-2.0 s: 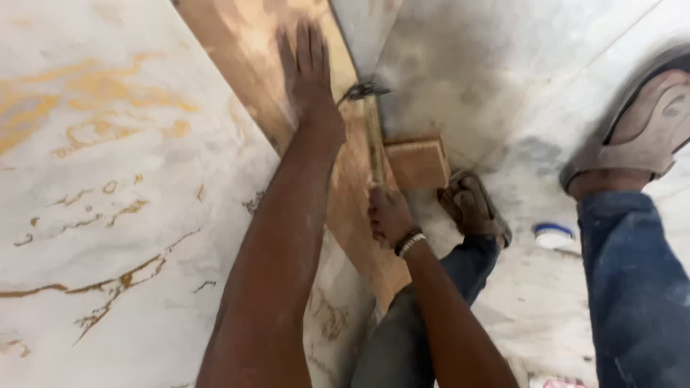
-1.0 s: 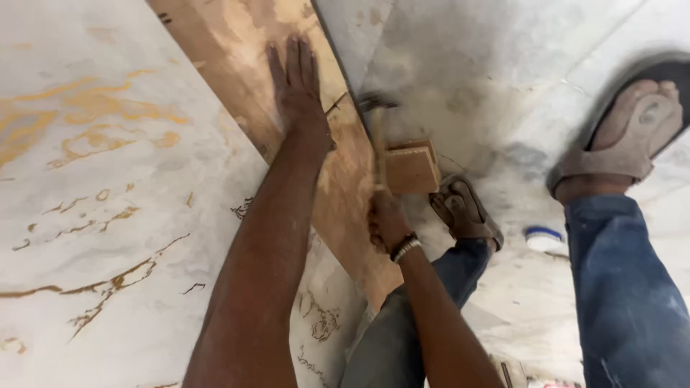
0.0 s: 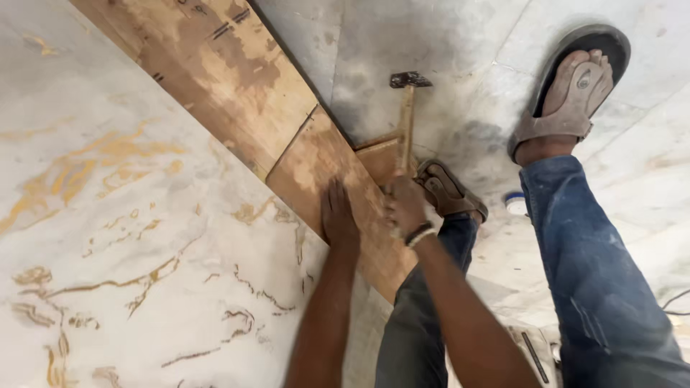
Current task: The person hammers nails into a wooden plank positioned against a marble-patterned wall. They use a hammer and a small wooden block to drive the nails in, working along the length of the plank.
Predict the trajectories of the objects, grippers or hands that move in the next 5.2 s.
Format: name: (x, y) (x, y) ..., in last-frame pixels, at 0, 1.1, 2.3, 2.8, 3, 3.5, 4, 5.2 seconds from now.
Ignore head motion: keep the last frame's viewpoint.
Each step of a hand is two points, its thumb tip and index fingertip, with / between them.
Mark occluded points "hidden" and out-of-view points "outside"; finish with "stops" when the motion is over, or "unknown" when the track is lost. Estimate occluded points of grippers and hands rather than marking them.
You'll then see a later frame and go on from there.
hammer with wooden handle: (405, 138) (543, 195) (495, 198) (585, 175) (579, 189) (537, 190) (414, 201) (374, 190)
small corrugated metal nail: hidden hidden hidden (399, 124) (399, 124) (420, 125) (341, 144) hidden
left hand: (362, 222)/(343, 184) (416, 223)/(395, 198) (406, 165)/(394, 149) (423, 143)/(405, 140) (407, 122)/(401, 130) (431, 121)/(425, 121) (322, 131)/(319, 132) (336, 128)/(336, 127)
right hand: (395, 172)/(389, 188) (541, 241)/(545, 258) (495, 227)/(497, 246) (577, 201)/(567, 219) (585, 220)/(571, 237) (536, 226)/(528, 244) (414, 245)/(411, 248) (368, 227)/(364, 235)

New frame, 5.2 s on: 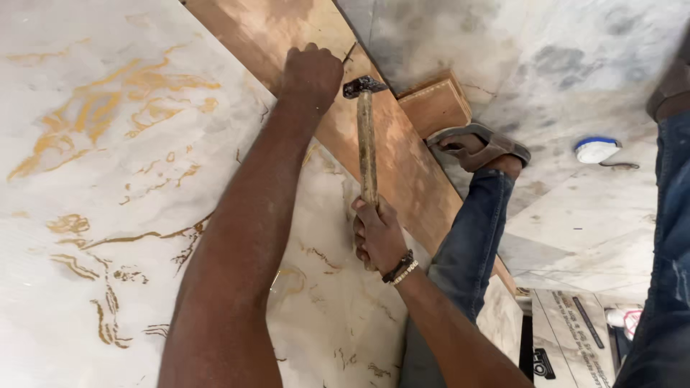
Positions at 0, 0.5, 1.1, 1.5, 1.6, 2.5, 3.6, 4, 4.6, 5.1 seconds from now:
hammer with wooden handle: (367, 156) (362, 159) (402, 146) (385, 153) (380, 155) (396, 157) (401, 152) (403, 153) (404, 158) (375, 155)
left hand: (326, 78)/(327, 77) (328, 77)/(330, 77) (323, 91)/(326, 81) (323, 88)/(328, 80) (323, 90)/(328, 80) (321, 90)/(326, 82) (329, 93)/(327, 80) (330, 98)/(324, 85) (331, 85)/(331, 80) (330, 77)/(325, 78)
right hand: (358, 201)/(356, 210) (362, 202)/(361, 209) (388, 193)/(380, 196) (387, 198)/(373, 207) (370, 203)/(367, 212) (391, 205)/(375, 216) (390, 200)/(394, 216) (393, 201)/(398, 219) (394, 202)/(401, 223) (369, 205)/(375, 217)

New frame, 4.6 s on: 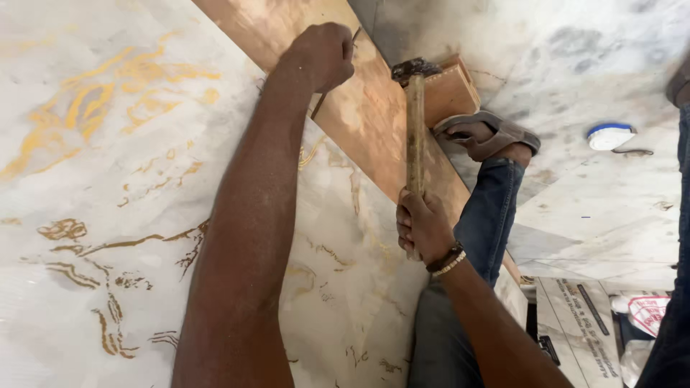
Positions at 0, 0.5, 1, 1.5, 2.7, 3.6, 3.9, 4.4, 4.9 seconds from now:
hammer with wooden handle: (415, 145) (384, 143) (398, 140) (380, 144) (384, 146) (456, 108) (403, 145) (415, 130) (393, 147)
right hand: (403, 191)/(411, 213) (377, 194)/(384, 206) (380, 199)/(379, 186) (376, 188)/(374, 200) (413, 188)/(394, 204) (418, 184)/(409, 204) (396, 188)/(389, 199) (399, 189)/(386, 197) (404, 184)/(384, 193)

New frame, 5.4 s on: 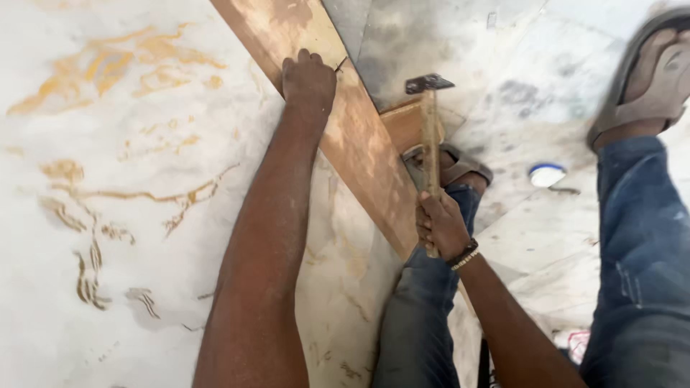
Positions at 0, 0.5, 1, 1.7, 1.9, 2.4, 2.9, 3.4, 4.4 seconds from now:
hammer with wooden handle: (431, 153) (487, 106) (464, 106) (431, 135) (522, 46) (551, 64) (428, 122) (441, 100) (596, 59)
left hand: (322, 89)/(322, 75) (442, 145)/(412, 132) (484, 163)/(439, 150) (476, 164)/(406, 162) (481, 166)/(409, 162) (477, 163)/(408, 161) (466, 167)/(403, 167) (465, 165)/(399, 164) (472, 163)/(403, 161)
right hand: (423, 189)/(425, 210) (488, 151)/(480, 165) (457, 183)/(449, 176) (445, 191)/(436, 173) (470, 154)/(462, 150) (471, 152)/(460, 163) (460, 129)/(448, 149) (459, 145)/(452, 156) (512, 126)/(493, 148)

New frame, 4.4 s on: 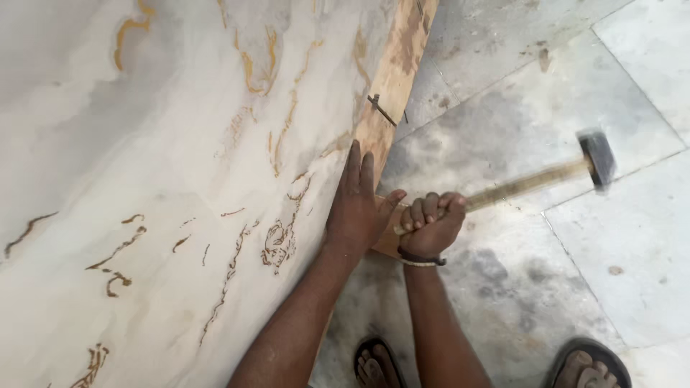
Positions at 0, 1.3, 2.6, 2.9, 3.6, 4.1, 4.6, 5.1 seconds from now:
hammer with wooden handle: (512, 186) (535, 155) (437, 179) (471, 195) (453, 186) (437, 195) (414, 198) (460, 182)
left hand: (403, 192)/(365, 150) (396, 184)/(358, 143) (456, 195)/(438, 197) (469, 192)/(452, 168) (467, 93)/(450, 61) (330, 45)/(408, 48) (346, 60)/(409, 68) (461, 131)/(433, 124)
right hand: (442, 195)/(420, 201) (458, 182)/(440, 194) (446, 199)/(435, 224) (474, 174)/(455, 186) (462, 176)/(449, 189) (442, 193)/(423, 200) (425, 204)/(410, 218) (446, 199)/(437, 200)

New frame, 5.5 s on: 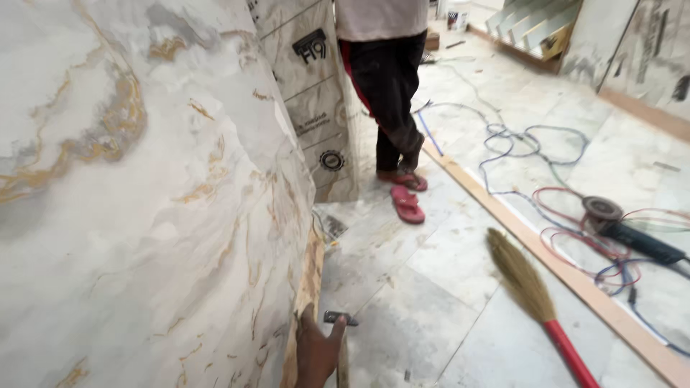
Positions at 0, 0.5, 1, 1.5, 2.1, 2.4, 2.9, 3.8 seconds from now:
hammer with wooden handle: (343, 364) (320, 381) (330, 357) (350, 373) (345, 368) (367, 343) (393, 363) (345, 359)
left hand: (342, 319)/(313, 306) (335, 339)/(316, 331) (305, 309)/(305, 296) (270, 321)/(267, 292) (274, 331)/(274, 302) (277, 329)/(276, 304) (276, 331)/(279, 302) (273, 334)/(277, 304)
right hand: (336, 363)/(328, 368) (343, 361)/(333, 363) (317, 372)/(310, 370) (330, 379)/(324, 379) (326, 383)/(318, 386) (349, 366)/(345, 384) (368, 369)/(359, 378) (337, 371)/(330, 379)

